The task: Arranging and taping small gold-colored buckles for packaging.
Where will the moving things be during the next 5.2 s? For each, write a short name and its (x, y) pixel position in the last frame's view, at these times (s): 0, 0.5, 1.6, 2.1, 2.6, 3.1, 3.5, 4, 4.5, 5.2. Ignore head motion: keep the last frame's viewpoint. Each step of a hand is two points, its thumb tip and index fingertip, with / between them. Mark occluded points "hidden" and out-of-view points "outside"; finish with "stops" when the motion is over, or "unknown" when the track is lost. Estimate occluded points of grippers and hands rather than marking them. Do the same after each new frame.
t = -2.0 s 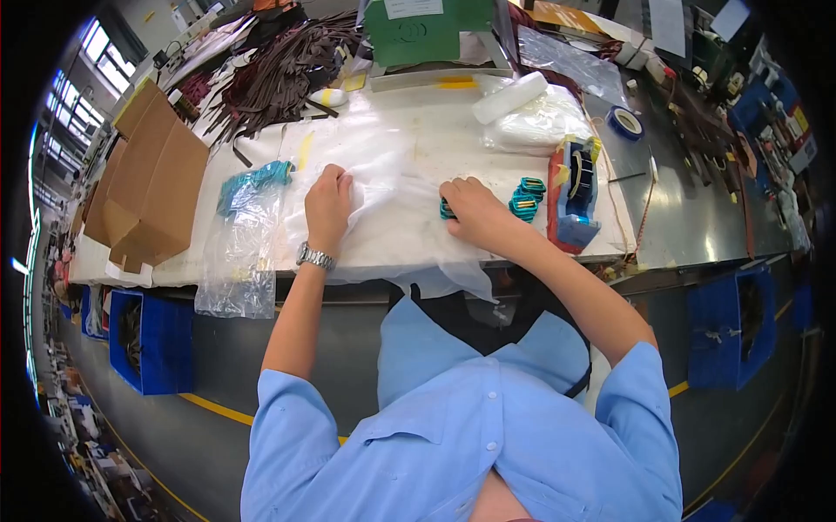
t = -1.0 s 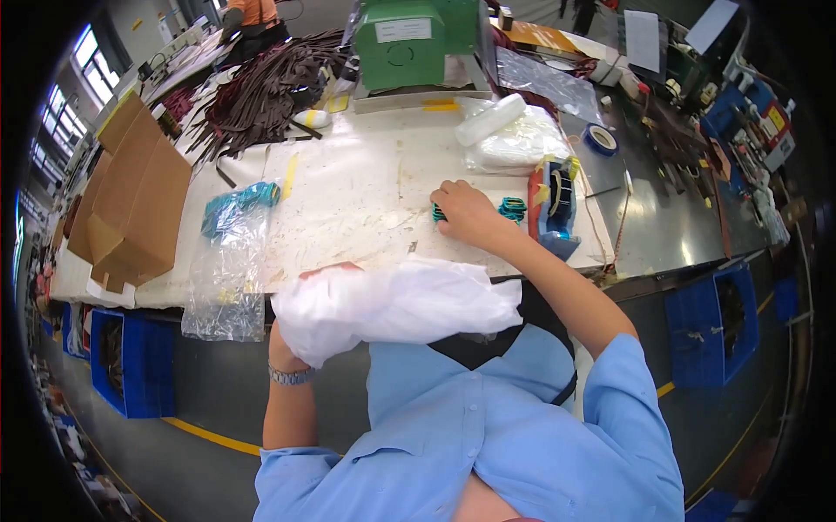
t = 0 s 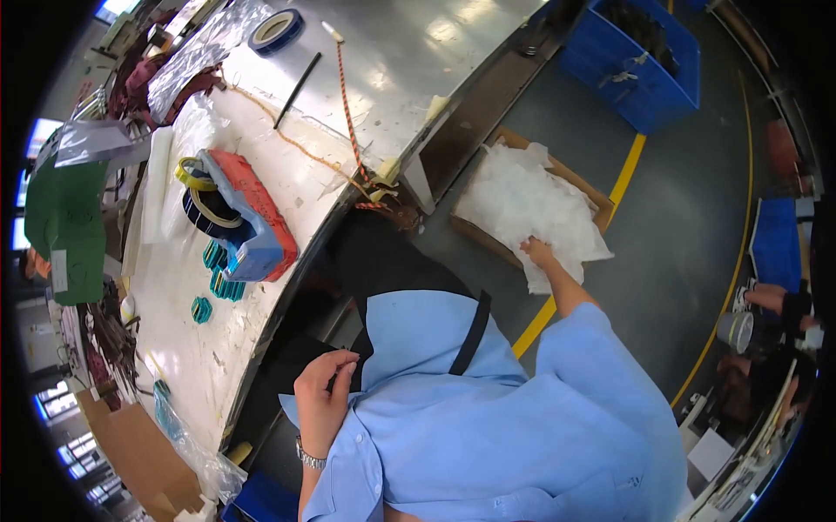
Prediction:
white tissue paper sheet: (538, 222) (536, 211) (522, 237) stops
stack of teal-coated buckles: (201, 309) (201, 309) (218, 298) (211, 312) (281, 339) (307, 320) (329, 323) (324, 324) (326, 319) (301, 323)
stack of teal-coated buckles: (227, 284) (227, 284) (227, 284) (227, 284) (227, 284) (227, 284) (227, 284) (246, 274) (250, 286) (257, 315)
left hand: (351, 367)/(352, 359) (242, 363)/(240, 356) (220, 306)/(213, 302) (221, 328)/(214, 312) (295, 352)/(272, 325) (307, 351)/(283, 328) (204, 297)/(208, 294) (238, 274)/(240, 279) (261, 290)/(237, 276) (269, 320)/(240, 303)
right hand: (517, 247)/(524, 242) (530, 240)/(537, 237) (252, 363)/(250, 359) (238, 355)/(238, 333) (263, 314)/(247, 318) (279, 302)/(272, 318) (299, 293)/(317, 317) (297, 305)/(313, 327) (301, 298)/(303, 319) (270, 295)/(267, 304)

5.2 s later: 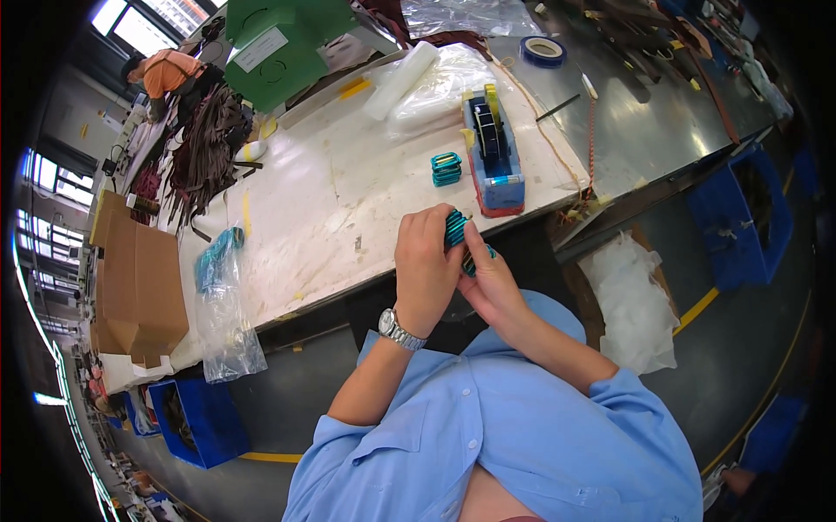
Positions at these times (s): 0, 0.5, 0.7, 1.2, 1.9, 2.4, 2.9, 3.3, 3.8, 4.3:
stack of teal-coated buckles: (475, 261) (445, 259) (431, 255) (385, 264) (328, 276) (348, 266) (343, 255) (320, 272) (253, 397) (221, 294)
stack of teal-coated buckles: (455, 230) (427, 251) (412, 252) (370, 259) (317, 269) (339, 251) (335, 240) (314, 259) (247, 390) (221, 287)
left hand: (457, 241)/(450, 211) (421, 275)/(411, 235) (410, 287)/(392, 243) (409, 328)/(397, 293) (344, 299)/(291, 272) (352, 278)/(311, 246) (346, 266)/(305, 238) (334, 283)/(298, 258) (255, 399)/(246, 384) (235, 301)/(217, 294)
right hand: (472, 224)/(450, 230) (423, 244)/(411, 238) (405, 256)/(392, 244) (396, 317)/(383, 299) (310, 267)/(301, 266) (337, 238)/(324, 246) (338, 225)/(329, 234) (311, 266)/(311, 259) (257, 367)/(208, 341) (211, 345)/(190, 340)

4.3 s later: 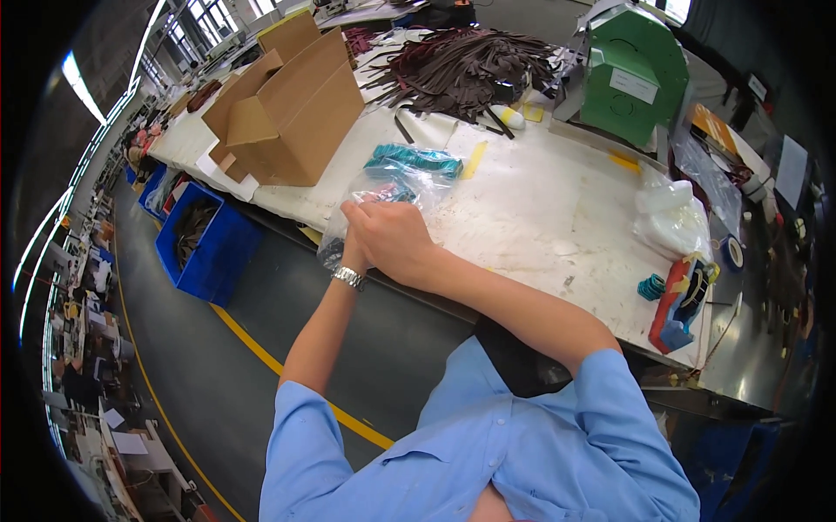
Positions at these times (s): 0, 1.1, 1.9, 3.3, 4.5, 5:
stack of teal-coated buckles: (388, 196) (394, 175) (399, 172) hidden hidden hidden
stack of teal-coated buckles: (398, 192) (406, 174) (411, 171) hidden hidden hidden
stack of teal-coated buckles: (650, 287) (650, 287) (650, 287) (650, 287) (638, 284) (644, 304)
clear plastic bag of teal buckles: (389, 196) (381, 210) (393, 204) (388, 213) (399, 207) (399, 207)
left hand: (397, 214)/(383, 192) (429, 185)/(404, 169) (419, 191)/(416, 193) (422, 193)/(418, 196) (642, 283)/(626, 273) (629, 312)/(649, 290)
right hand: (360, 233)/(345, 209) (434, 215)/(436, 245) (437, 173)/(423, 217) (449, 227)/(447, 235) (611, 388)/(605, 386) (600, 375)/(593, 374)

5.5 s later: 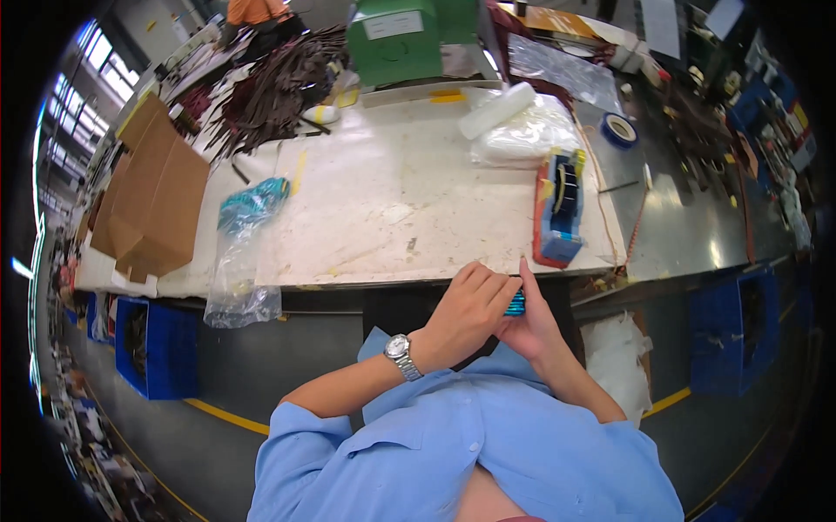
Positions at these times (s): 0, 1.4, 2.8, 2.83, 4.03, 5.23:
stack of teal-coated buckles: (515, 301) (251, 250) (277, 208) (275, 210) (271, 201) hidden
left hand: (502, 314)/(517, 281) (260, 253)/(254, 249) (290, 217)/(275, 214) (290, 219)/(276, 216) (275, 234)/(277, 210) (499, 109)/(489, 96)
right hand: (525, 263)/(494, 278) (262, 300)/(287, 294) (290, 293)/(309, 301) (291, 292)/(310, 300) (272, 304)/(299, 325) (493, 328)/(484, 332)

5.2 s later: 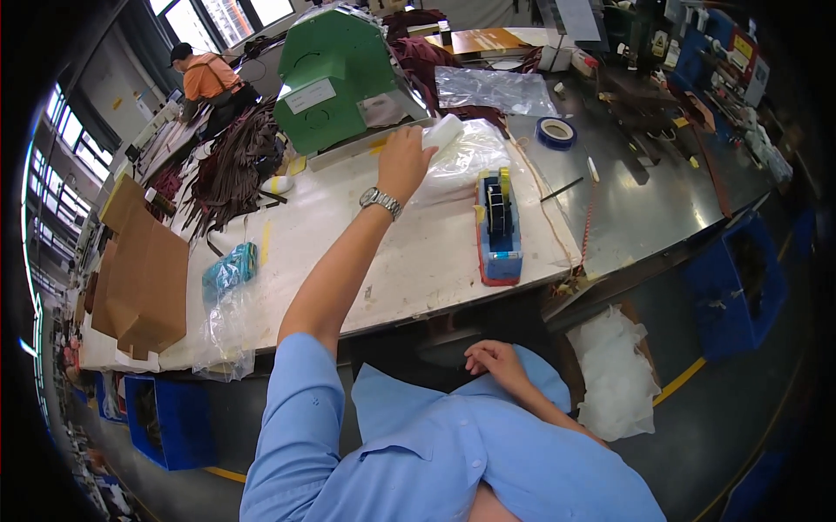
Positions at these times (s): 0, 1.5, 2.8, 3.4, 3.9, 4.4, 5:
white tissue roll of gold buckles: (431, 138) (365, 293) (352, 277) (358, 282) (352, 278) (357, 280) (348, 277)
left hand: (434, 147)/(422, 137) (337, 310)/(330, 288) (361, 290)/(353, 290) (362, 288)/(357, 287) (363, 285)/(360, 290) (357, 278)/(360, 282) (363, 283)/(360, 292)
right hand: (471, 354)/(464, 359) (399, 304)/(384, 279) (376, 292)/(369, 263) (378, 288)/(367, 265) (372, 299)/(363, 267) (373, 282)/(366, 266) (366, 282)/(355, 273)

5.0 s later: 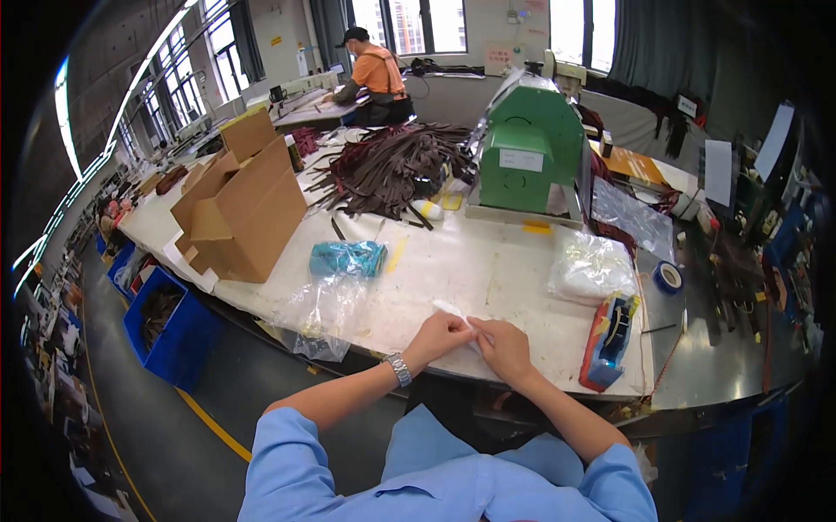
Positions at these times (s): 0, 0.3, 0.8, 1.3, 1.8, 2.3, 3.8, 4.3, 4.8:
white tissue roll of gold buckles: (461, 322) (461, 321) (471, 322) (487, 326) (488, 332) (480, 344) (486, 316) (487, 316) (497, 315)
left hand: (473, 334)/(463, 340) (475, 336)/(463, 342) (453, 342)/(453, 337) (457, 338)/(463, 323) (456, 320)/(456, 292) (427, 353)/(438, 338) (414, 393)/(428, 380) (394, 390)/(407, 363) (456, 307)/(465, 285)
right hand: (477, 334)/(470, 322) (478, 334)/(472, 322) (483, 338)/(482, 310) (496, 323)/(486, 326) (496, 343)/(483, 339) (543, 349)/(526, 344) (516, 309)/(519, 298) (516, 330)/(508, 319) (542, 337)/(534, 330)

